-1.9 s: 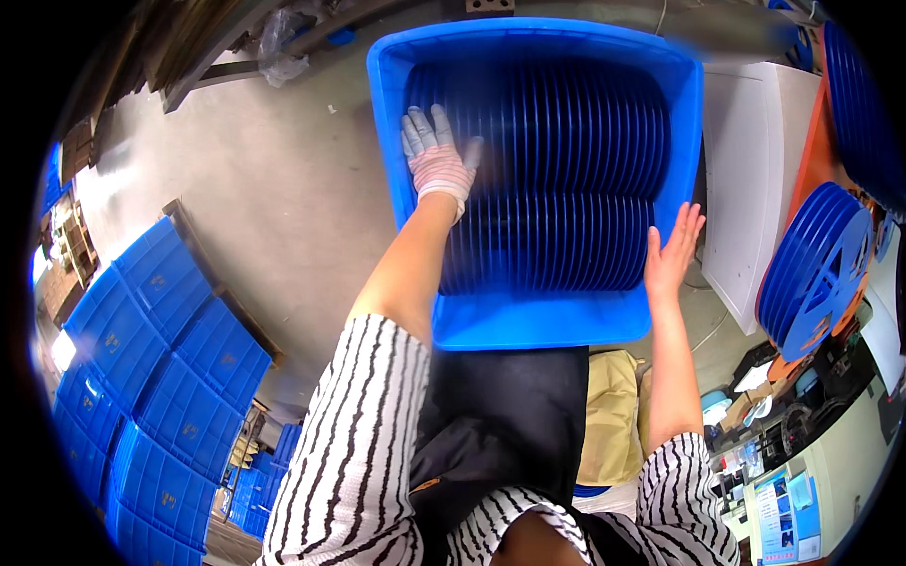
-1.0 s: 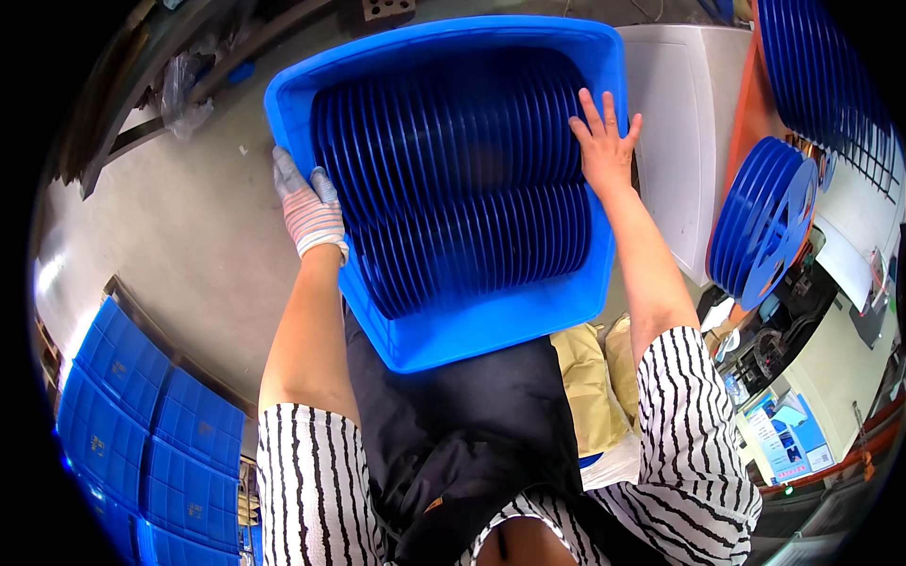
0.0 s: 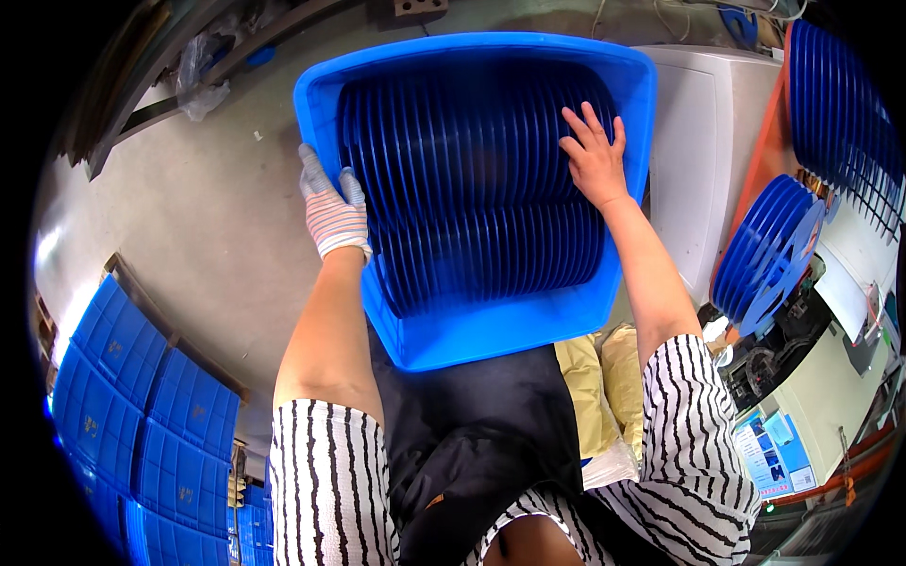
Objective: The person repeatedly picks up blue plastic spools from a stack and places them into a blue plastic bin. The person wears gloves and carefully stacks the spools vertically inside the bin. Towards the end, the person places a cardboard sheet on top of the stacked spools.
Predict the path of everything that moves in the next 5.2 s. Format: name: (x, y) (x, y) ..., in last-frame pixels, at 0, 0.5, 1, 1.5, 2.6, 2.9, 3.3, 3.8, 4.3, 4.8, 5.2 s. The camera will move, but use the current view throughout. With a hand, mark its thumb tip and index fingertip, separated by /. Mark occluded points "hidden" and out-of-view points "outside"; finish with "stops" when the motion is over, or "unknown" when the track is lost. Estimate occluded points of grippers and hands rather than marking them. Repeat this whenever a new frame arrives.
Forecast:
right hand: (573, 154)/(568, 150) (556, 153)/(550, 146) (538, 153)/(531, 149) (518, 155)/(510, 152) (473, 166)/(468, 164) (452, 166)/(453, 162) (434, 170)/(439, 164) (428, 170)/(426, 165) (405, 175)/(398, 166) (385, 180)/(375, 172) (376, 179)/(379, 157)

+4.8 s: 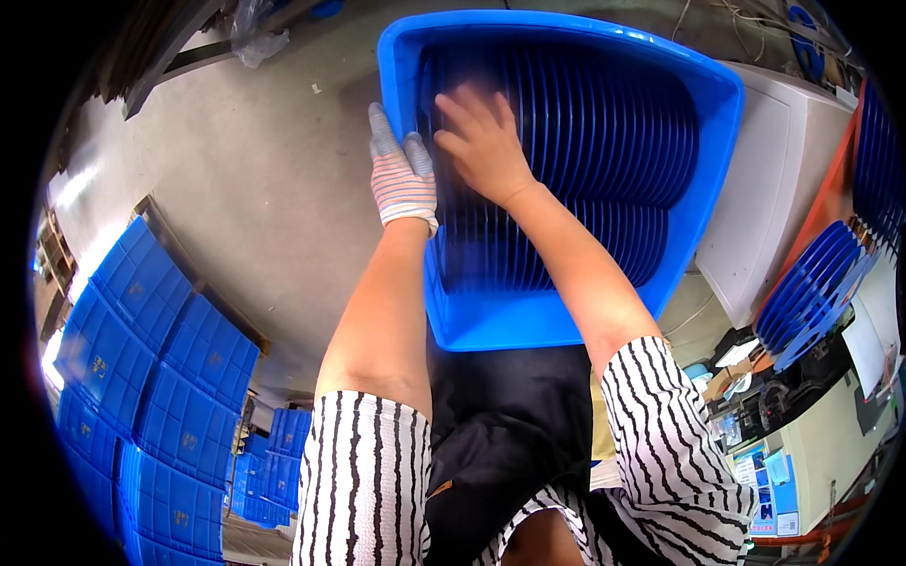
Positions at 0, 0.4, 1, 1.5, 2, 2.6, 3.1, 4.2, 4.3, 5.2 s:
brown cardboard sheet: hidden hidden hidden hidden hidden hidden (270, 319) (558, 351) (558, 346) (560, 311)
brown cardboard sheet: hidden hidden hidden hidden hidden (80, 391) (101, 395) (695, 156) (692, 149) (646, 63)
left hand: (411, 135)/(372, 107) (415, 128)/(376, 97) (134, 176)/(119, 182) unknown
right hand: (457, 151)/(449, 141) (447, 148)/(454, 126) (229, 36)/outside unknown

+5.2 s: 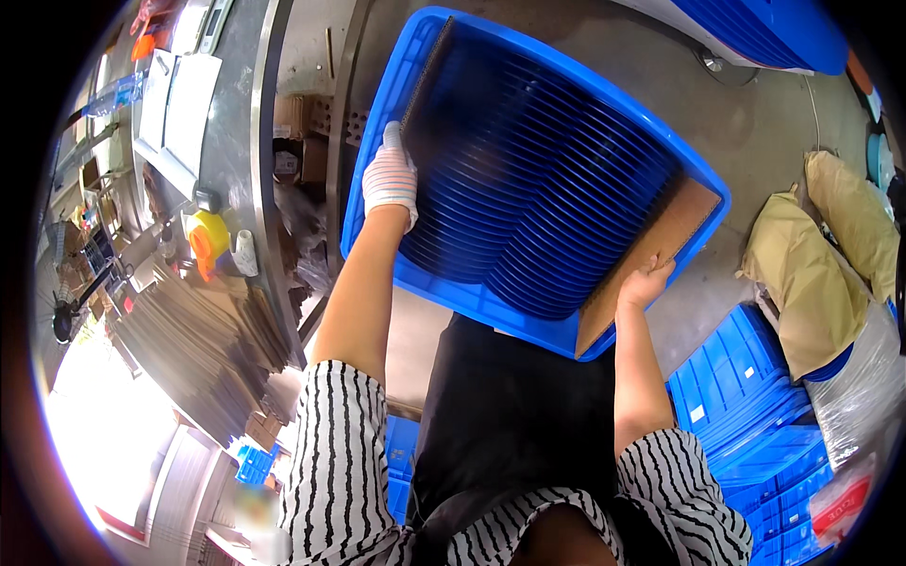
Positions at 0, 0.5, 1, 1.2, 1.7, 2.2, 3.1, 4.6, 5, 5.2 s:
brown cardboard sheet: (651, 258) (653, 256) (650, 252) (656, 253) (625, 271) stops
orange tape dispenser with yellow tape: (207, 241) (207, 241) (207, 241) (207, 241) (207, 241) (204, 250) (168, 244) stops
left hand: (398, 156)/(391, 130) (401, 139)/(394, 123) (427, 136)/(412, 118) (421, 215)/(411, 188) (273, 247)/(244, 240) (288, 226)/(259, 215) (280, 228)/(258, 218) (481, 501)/(498, 484) (452, 524)/(451, 508) (420, 530)/(415, 516)
right hand: (655, 256)/(664, 256) (657, 247)/(668, 249) (650, 233)/(665, 229) (661, 224)/(666, 215) (269, 229)/(253, 215) (234, 248)/(198, 239) (236, 217)/(218, 218) (511, 548)/(503, 527) (478, 549)/(466, 528) (439, 543)/(427, 521)

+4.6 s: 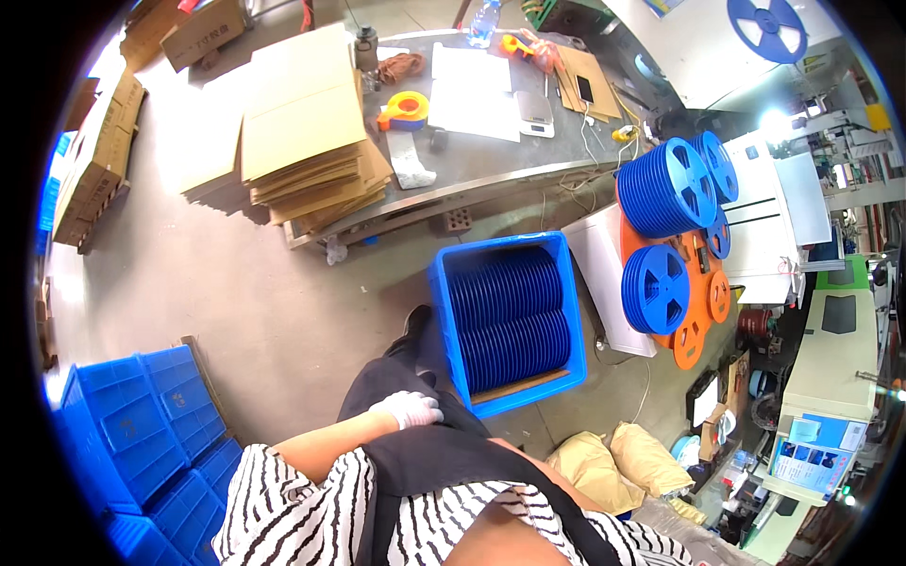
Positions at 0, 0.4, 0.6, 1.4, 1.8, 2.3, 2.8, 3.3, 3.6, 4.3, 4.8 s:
red marker pen: hidden hidden hidden hidden hidden hidden hidden (375, 229) (382, 203) (457, 156) (426, 154)
left hand: (429, 428)/(443, 424) (425, 420)/(422, 412) (424, 399)/(422, 388) (347, 306)/(350, 303) (345, 293)/(348, 292) (362, 300)/(366, 299) (367, 270)/(364, 269) (349, 212)/(366, 204) (358, 190)/(369, 187) (380, 182)/(388, 183) (357, 332)/(354, 327)
right hand: (470, 455)/(457, 444) (448, 446)/(439, 428) (428, 421)/(421, 401) (399, 307)/(405, 287) (622, 319)/(634, 307) (358, 302)/(362, 295) (355, 313)/(357, 290) (375, 235)/(397, 198) (373, 210)/(390, 173) (447, 158)/(455, 152) (422, 155)/(426, 152)

